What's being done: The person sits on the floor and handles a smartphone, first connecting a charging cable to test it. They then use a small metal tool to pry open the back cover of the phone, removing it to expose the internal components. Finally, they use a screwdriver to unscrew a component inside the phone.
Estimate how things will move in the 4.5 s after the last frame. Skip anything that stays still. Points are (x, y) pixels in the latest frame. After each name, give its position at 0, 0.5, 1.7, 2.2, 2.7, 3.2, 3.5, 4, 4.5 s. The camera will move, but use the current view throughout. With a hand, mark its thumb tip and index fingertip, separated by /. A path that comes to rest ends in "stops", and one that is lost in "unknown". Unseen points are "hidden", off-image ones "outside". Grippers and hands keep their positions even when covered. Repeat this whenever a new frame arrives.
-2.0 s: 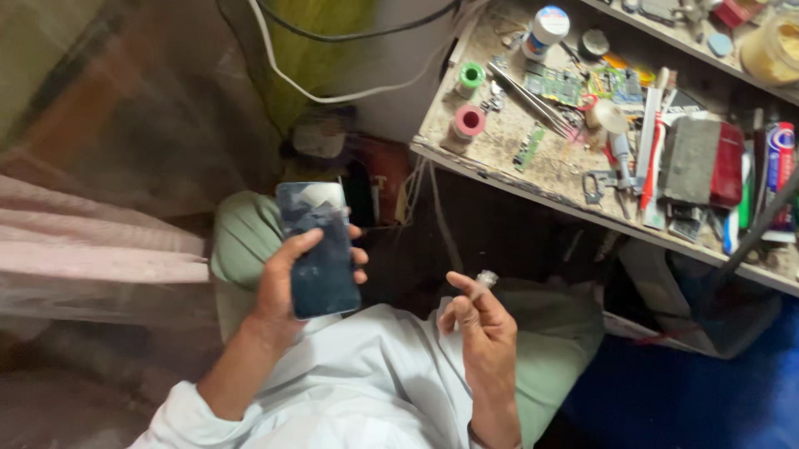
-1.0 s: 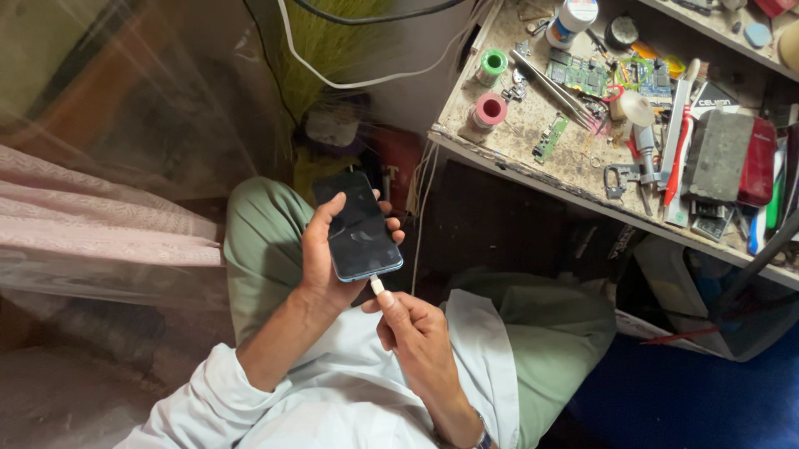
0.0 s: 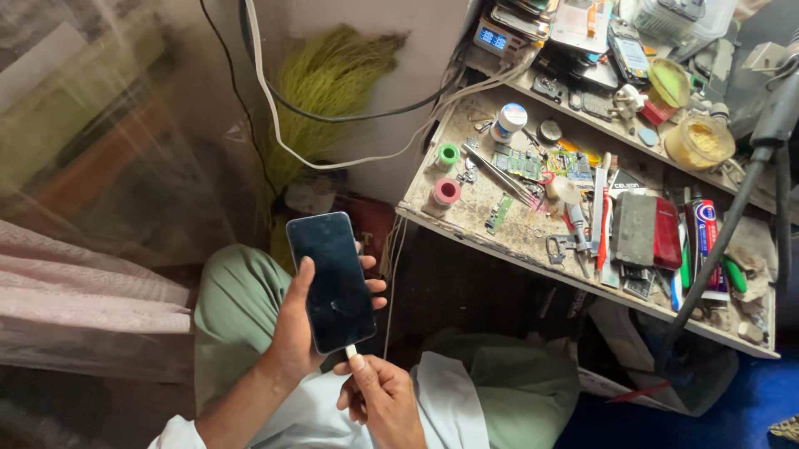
blue smartphone: (332, 282) (337, 277) (350, 271) (356, 268) (356, 269) (360, 266) (357, 267) (327, 244) (330, 251)
white charging cable: (352, 353) (353, 351) (358, 350) (365, 351) (365, 351) (367, 347) (370, 346) (369, 346) (396, 332)
left hand: (303, 257)/(353, 248) (291, 248)/(361, 242) (304, 237)/(383, 238) (307, 234)/(390, 233) (308, 234)/(390, 233) (311, 234)/(389, 233) (309, 237)/(381, 236) (275, 214)/(351, 206) (281, 218)/(348, 214)
right hand: (359, 355)/(336, 374) (359, 355)/(335, 370) (364, 357)/(341, 369) (370, 359)/(348, 367) (369, 359)/(347, 367) (373, 355)/(348, 368) (377, 353)/(352, 368) (378, 356)/(357, 375) (401, 341)/(383, 353)

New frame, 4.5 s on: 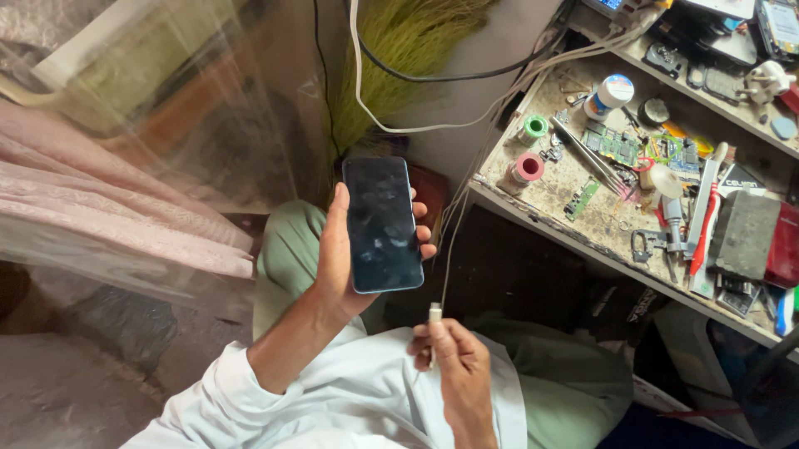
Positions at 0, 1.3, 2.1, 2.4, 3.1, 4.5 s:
blue smartphone: (382, 224) (422, 298) (427, 301) (436, 309) (438, 307) (502, 367)
white charging cable: (434, 316) (505, 277) stops
left hand: (339, 184)/(405, 190) (428, 318)/(446, 263) (451, 329)/(436, 253) (459, 335)/(438, 261) (459, 330)/(425, 257) (498, 402)/(515, 338)
right hand: (437, 325)/(417, 333) (442, 333)/(441, 318) (452, 346)/(444, 325) (432, 379)/(434, 347) (433, 378)/(438, 340) (511, 350)/(492, 330)

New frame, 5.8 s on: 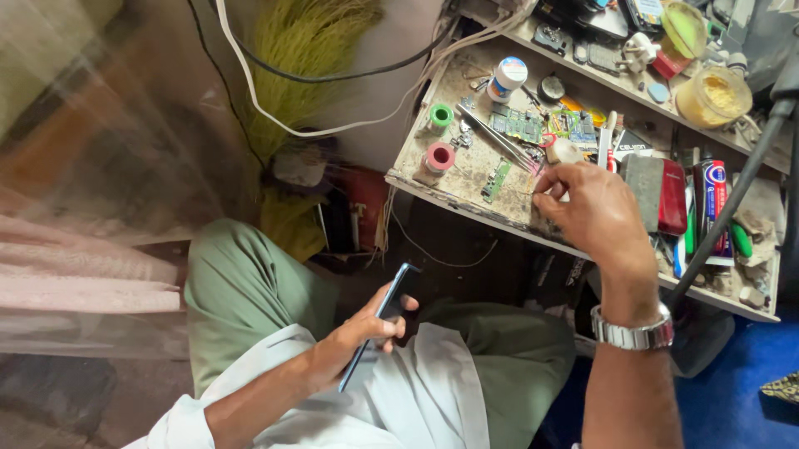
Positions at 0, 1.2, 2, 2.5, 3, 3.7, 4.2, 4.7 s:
blue smartphone: (380, 324) (381, 316) (383, 316) (382, 313) (381, 311) (363, 314) (384, 327) (428, 298)
thin metal SIM ejector pin: (534, 192) (416, 299) (416, 302) (417, 309) (415, 304) hidden hidden hidden
left hand: (389, 327)/(415, 293) (401, 335)/(368, 259) (399, 341)/(367, 259) (394, 341)/(365, 258) (389, 336)/(362, 255) (387, 323)/(372, 254) (377, 296)/(402, 291) (418, 272)/(430, 259)
right hand: (538, 199)/(545, 191) (428, 301)/(428, 283) (421, 308)/(423, 307) (421, 314)/(425, 318) (416, 308)/(421, 308) (498, 268)/(496, 271) (530, 182)/(539, 180) (445, 312)/(440, 294)

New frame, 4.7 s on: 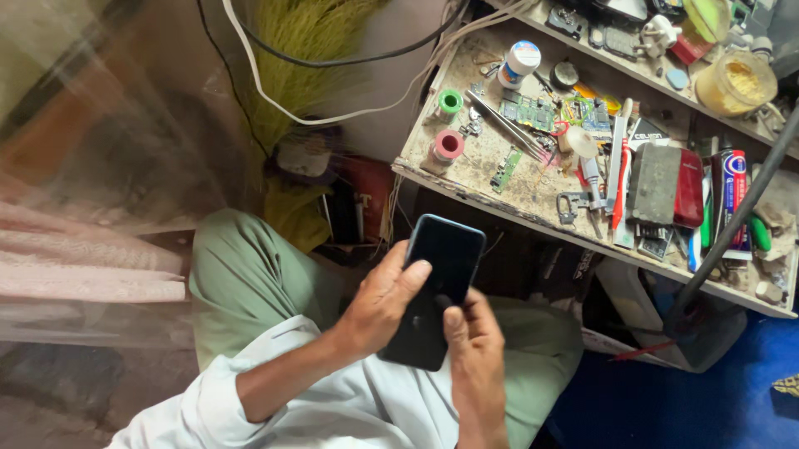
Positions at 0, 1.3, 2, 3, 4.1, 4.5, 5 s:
blue smartphone: (433, 292) (558, 242) (599, 257) (429, 303) (420, 316) (419, 319) (435, 342)
small SIM card tray: hidden (544, 185) hidden (532, 170) stops
left hand: (423, 265)/(436, 252) (551, 165)/(540, 186) (537, 160)/(528, 177) (441, 312)/(432, 269) (438, 334)/(404, 273) (438, 341)/(404, 277) (432, 392)/(430, 296)
right hand: (451, 306)/(445, 287) (575, 250)/(557, 247) (617, 270)/(600, 262) (414, 374)/(434, 327) (423, 390)/(420, 357) (419, 397)/(413, 366) (479, 355)/(474, 328)

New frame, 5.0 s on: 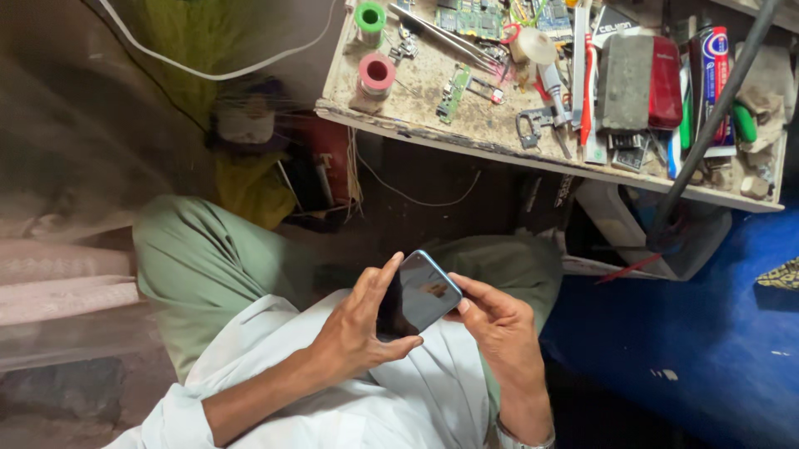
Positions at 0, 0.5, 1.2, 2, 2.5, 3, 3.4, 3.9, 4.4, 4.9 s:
blue smartphone: (412, 297) (413, 304) (385, 312) (375, 330) (381, 316) (377, 331) (377, 341) (375, 349) (382, 363) (384, 327)
left hand: (416, 348)/(398, 251) (410, 354)/(398, 258) (387, 357)/(377, 266) (371, 375)/(374, 282) (378, 362)/(370, 273) (367, 370)/(380, 286) (358, 382)/(383, 299) (350, 385)/(385, 295) (346, 391)/(398, 315) (362, 373)/(381, 273)
right hand: (460, 302)/(452, 275) (461, 317)/(450, 288) (428, 316)/(416, 292) (418, 336)/(400, 314) (425, 322)/(409, 301) (427, 352)/(408, 328) (429, 362)/(408, 347) (424, 374)/(404, 310) (426, 353)/(415, 336) (432, 337)/(422, 301)

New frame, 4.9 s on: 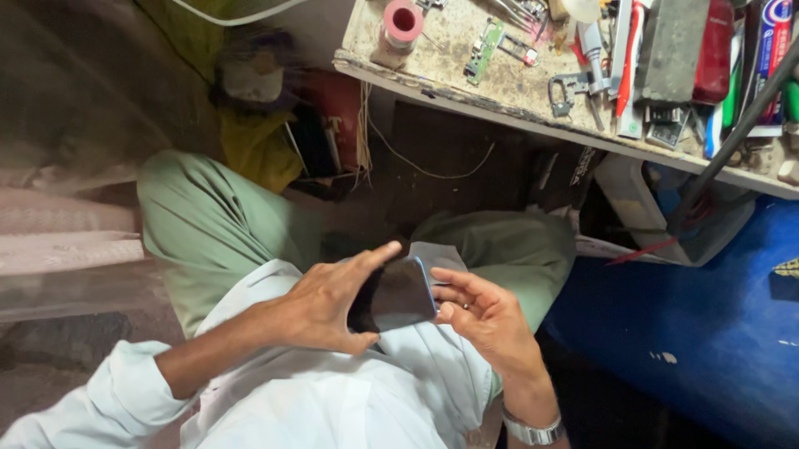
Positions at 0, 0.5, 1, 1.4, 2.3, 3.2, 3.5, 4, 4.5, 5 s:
blue smartphone: (393, 296) (390, 289) (389, 290) (391, 291) (388, 257) (391, 244) (384, 239) (371, 231) (372, 230) (365, 301)
left hand: (369, 340)/(392, 242) (371, 334)/(386, 235) (378, 333)/(389, 244) (388, 335)/(383, 245) (406, 274)/(371, 202) (410, 239)/(380, 193) (405, 225)/(375, 187) (377, 208)/(365, 193) (349, 200)/(346, 182) (339, 325)/(379, 256)
right hand: (441, 308)/(432, 272) (431, 307)/(422, 278) (432, 304)/(419, 278) (427, 304)/(418, 277) (381, 319)/(371, 302) (387, 306)/(378, 273) (389, 304)/(386, 266) (388, 297)/(398, 257) (394, 292)/(395, 260) (399, 316)/(383, 298)

